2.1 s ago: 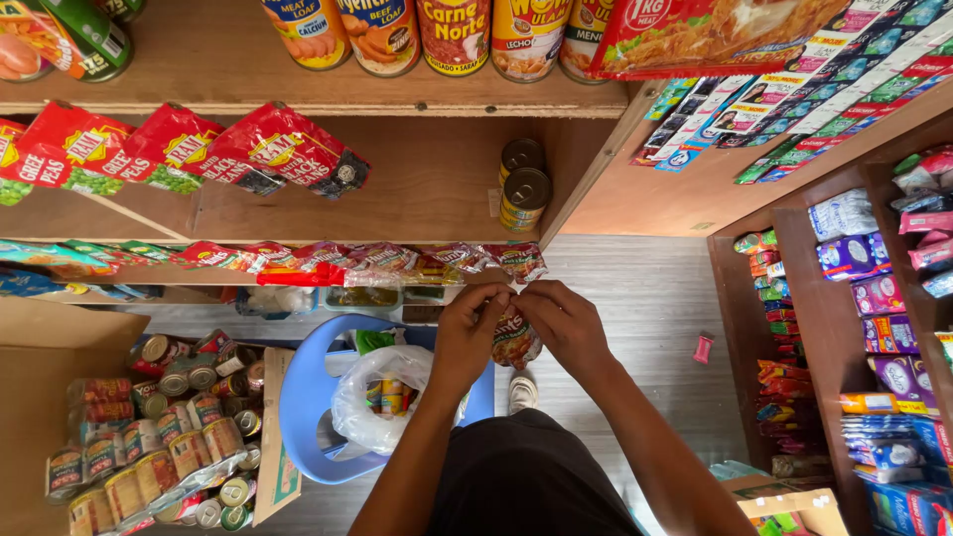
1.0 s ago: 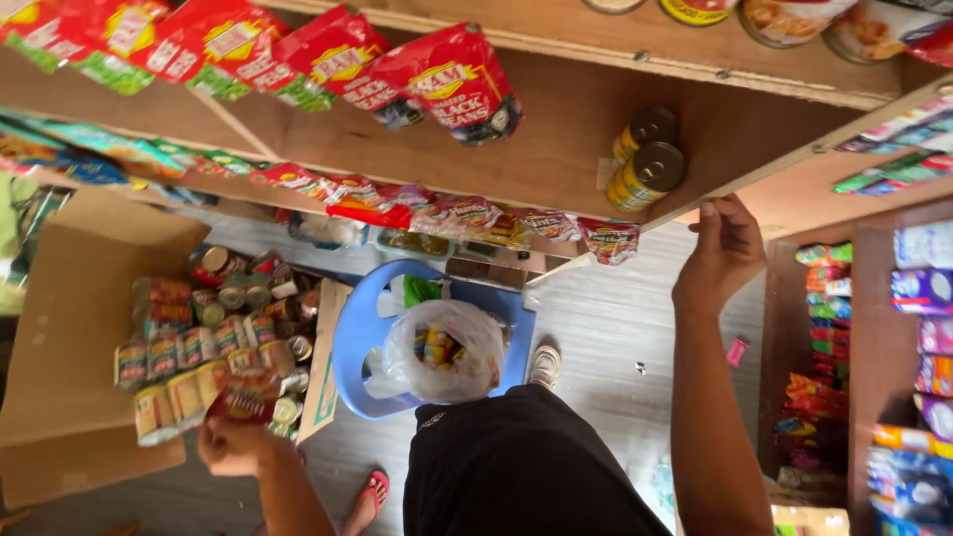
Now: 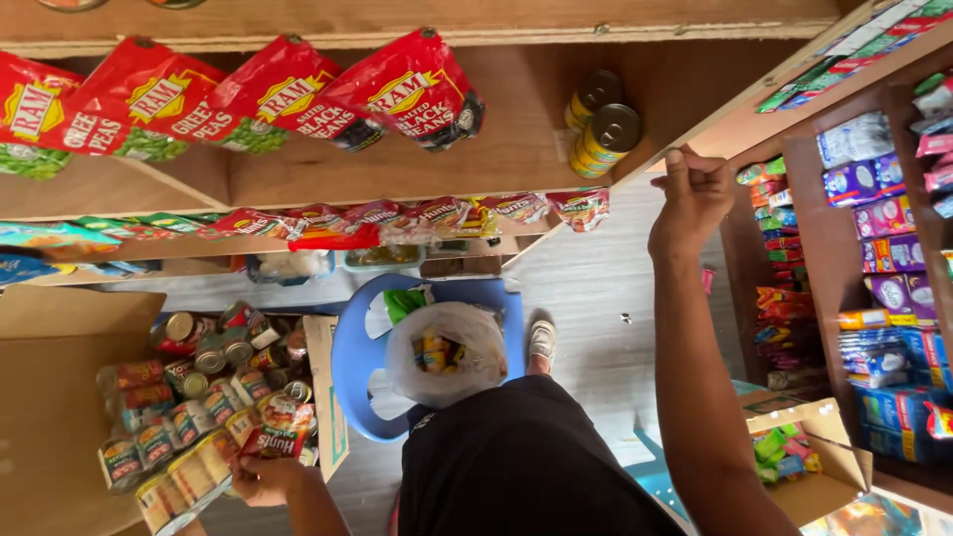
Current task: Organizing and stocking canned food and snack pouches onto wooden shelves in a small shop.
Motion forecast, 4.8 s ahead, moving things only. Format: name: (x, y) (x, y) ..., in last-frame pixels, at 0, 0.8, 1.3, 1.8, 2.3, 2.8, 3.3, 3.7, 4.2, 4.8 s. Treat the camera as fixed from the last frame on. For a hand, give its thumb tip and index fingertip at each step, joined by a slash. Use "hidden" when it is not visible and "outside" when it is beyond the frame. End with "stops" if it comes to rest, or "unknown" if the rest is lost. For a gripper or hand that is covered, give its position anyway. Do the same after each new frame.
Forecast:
red Hunt's sauce pouch: (280, 430) (245, 454) (273, 528) hidden hidden hidden hidden hidden hidden hidden
white plastic bag of goods: (445, 354) (445, 354) (447, 361) (448, 368) (463, 365) (472, 357) (478, 362) (494, 370) stops
small yellow can: hidden hidden hidden hidden hidden hidden (479, 353) (491, 342) (508, 326) (512, 339)
small yellow can: hidden hidden hidden hidden hidden hidden hidden (514, 343) (540, 342) (592, 345)
left hand: (239, 460)/(236, 458) (258, 436)/(230, 458) (436, 375)/(435, 361) (497, 408)/(480, 389) (468, 369)/(460, 348) (491, 353)/(470, 329) (481, 359)/(466, 329) (503, 338)/(482, 311) (500, 316)/(515, 305) (487, 320)/(504, 314)
right hand: (675, 152)/(686, 160) (625, 208)/(627, 207) (478, 380)/(476, 367) (485, 389)/(504, 364) (505, 366)/(513, 345) (516, 361)/(524, 341) (529, 358)/(519, 351) (519, 330)/(499, 326) (576, 321)/(542, 318) (633, 319)/(576, 318)

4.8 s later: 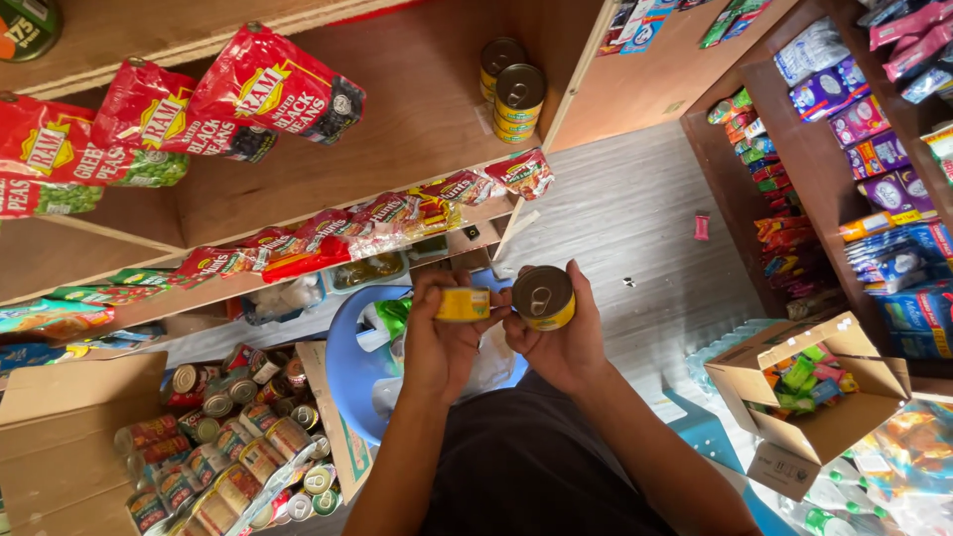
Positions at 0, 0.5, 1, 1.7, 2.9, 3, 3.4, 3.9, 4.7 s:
small yellow can: (462, 304) (450, 342) (453, 341) (435, 122) hidden hidden hidden hidden hidden
small yellow can: (543, 296) (552, 353) (540, 412) (591, 301) (608, 265) (608, 263) (605, 266) (597, 266) (574, 256)
left hand: (434, 289)/(450, 282) (426, 345)/(442, 303) (481, 382)/(439, 280) (436, 124)/(425, 97) (488, 97)/(494, 61) (486, 100)/(493, 57) (488, 103)/(491, 55) (495, 106)/(486, 41) (593, 287)/(579, 227)
right hand: (578, 264)/(523, 274) (535, 362)/(531, 337) (527, 454)/(472, 374) (603, 293)/(582, 267) (611, 254)/(590, 238) (609, 254)/(588, 238) (603, 254)/(583, 240) (597, 252)/(576, 240) (602, 224)/(557, 231)

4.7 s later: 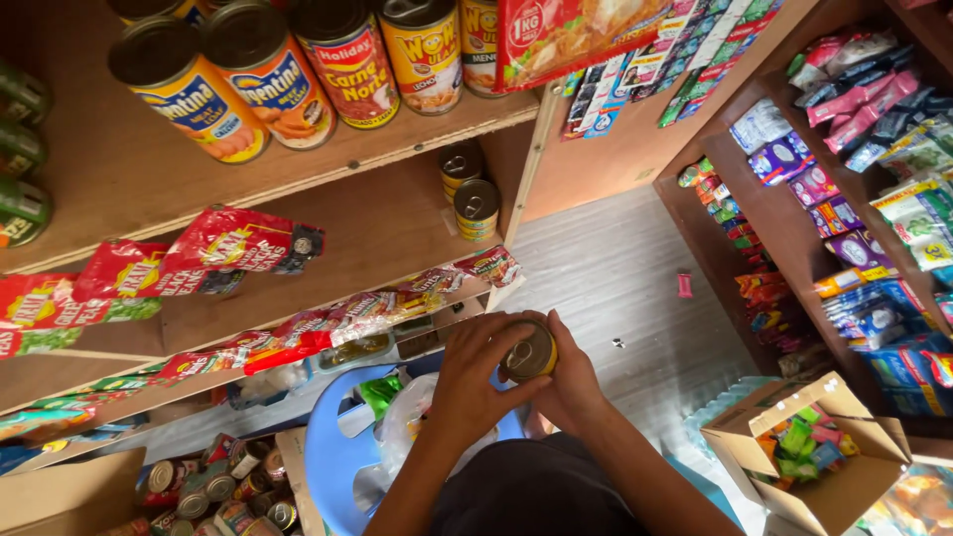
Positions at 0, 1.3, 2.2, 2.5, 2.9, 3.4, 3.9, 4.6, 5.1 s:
small yellow can: (526, 350) (436, 162) hidden hidden hidden hidden hidden hidden hidden
red RAM black beans pouch: (250, 243) (250, 243) (250, 243) (246, 229) (258, 242) (263, 243) (265, 261) (312, 299) (315, 308)
left hand: (544, 383)/(526, 325) (425, 175)/(425, 151) (305, 300)/(283, 293) (208, 237)/(144, 218) (198, 219)/(167, 211) (207, 209)/(182, 205) (202, 236)/(195, 219) (272, 265)/(274, 253) (275, 280)/(277, 268)
right hand: (554, 315)/(512, 323) (547, 340)/(520, 354) (415, 323)/(401, 308) (262, 222)/(262, 190) (237, 201)/(233, 215) (249, 204)/(241, 204) (255, 229)/(250, 225) (289, 257)/(282, 225) (289, 265)/(285, 256)

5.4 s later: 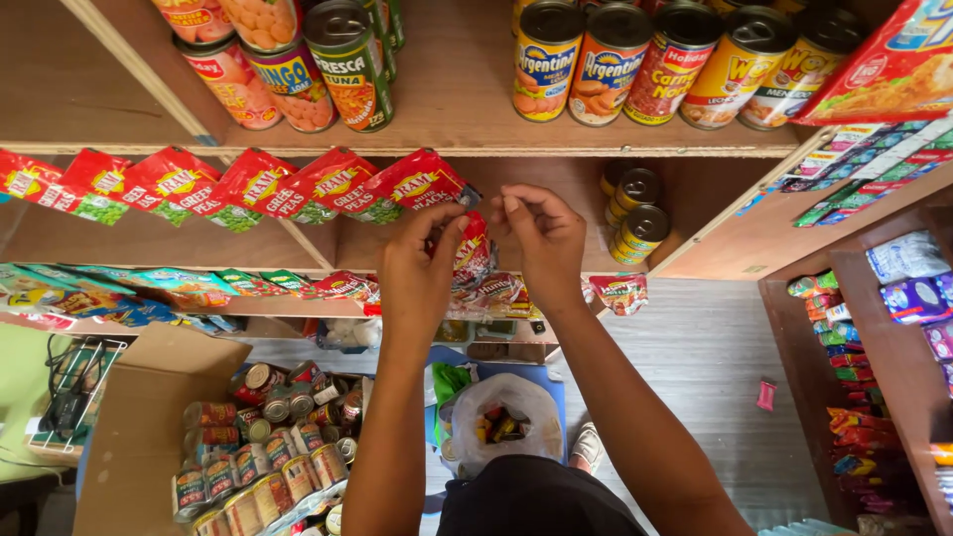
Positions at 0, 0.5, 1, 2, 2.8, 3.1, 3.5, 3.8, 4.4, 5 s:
red RAM black beans pouch: (468, 250) (440, 273) (433, 283) (406, 302) (419, 298) (416, 301) (413, 308) (403, 266) (419, 204) (414, 230)
red RAM black beans pouch: (424, 183) (424, 183) (424, 183) (424, 183) (424, 183) (424, 183) (424, 183) (395, 176) (391, 185) (390, 224)
left hand: (462, 221)/(459, 211) (427, 245)/(422, 236) (417, 258)/(413, 248) (388, 278)/(382, 269) (396, 273)/(391, 263) (395, 277)/(389, 268) (392, 283)/(383, 273) (384, 241)/(376, 231) (394, 153)/(378, 147) (393, 181)/(382, 170)
right hand: (509, 200)/(502, 191) (489, 193)/(485, 176) (486, 169)/(486, 153) (500, 155)/(504, 155) (498, 162)/(505, 167) (507, 148)/(514, 152) (503, 149)/(510, 150) (428, 171)/(436, 150) (414, 142)/(409, 145) (419, 183)/(415, 180)

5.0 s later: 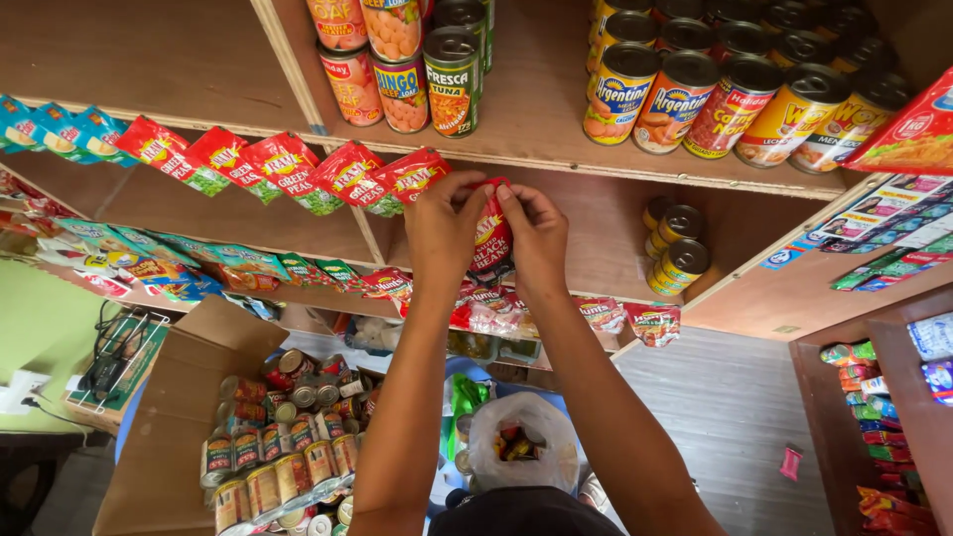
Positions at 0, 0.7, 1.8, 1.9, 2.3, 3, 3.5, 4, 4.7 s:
red RAM black beans pouch: (490, 235) (506, 262) (462, 290) (460, 290) (451, 301) (433, 310) (330, 418) (245, 495) (372, 448)
red RAM black beans pouch: (488, 220) (503, 256) (458, 284) (455, 283) (447, 292) (419, 298) (314, 413) (237, 488) (340, 450)
left hand: (489, 186)/(479, 177) (507, 208)/(505, 201) (457, 245)/(453, 238) (454, 247)/(448, 240) (442, 257)/(436, 248) (425, 274)/(420, 266) (305, 400)/(301, 395) (211, 495)/(215, 492) (344, 438)/(316, 430)
right hand: (507, 193)/(502, 190) (523, 211)/(531, 194) (483, 256)/(485, 251) (500, 216)/(498, 212) (510, 175)/(515, 169) (514, 172)/(521, 170) (506, 172)/(522, 185) (451, 355)/(457, 347) (390, 495)/(381, 457)

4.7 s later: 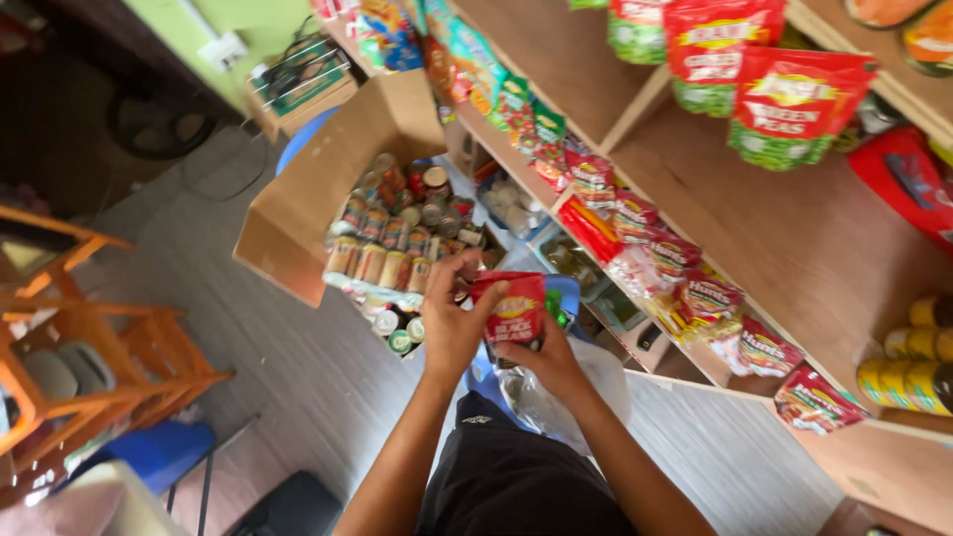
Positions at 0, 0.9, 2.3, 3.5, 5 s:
red RAM black beans pouch: (511, 307) (489, 407) (52, 401) (15, 420) (69, 419)
red RAM black beans pouch: (508, 301) (482, 405) outside outside outside
left hand: (502, 285)/(483, 258) (498, 436)/(485, 418) outside outside outside
right hand: (495, 352)/(502, 313) (508, 420)/(497, 410) (56, 395)/(57, 374) (1, 421)/(16, 397) (69, 420)/(67, 406)

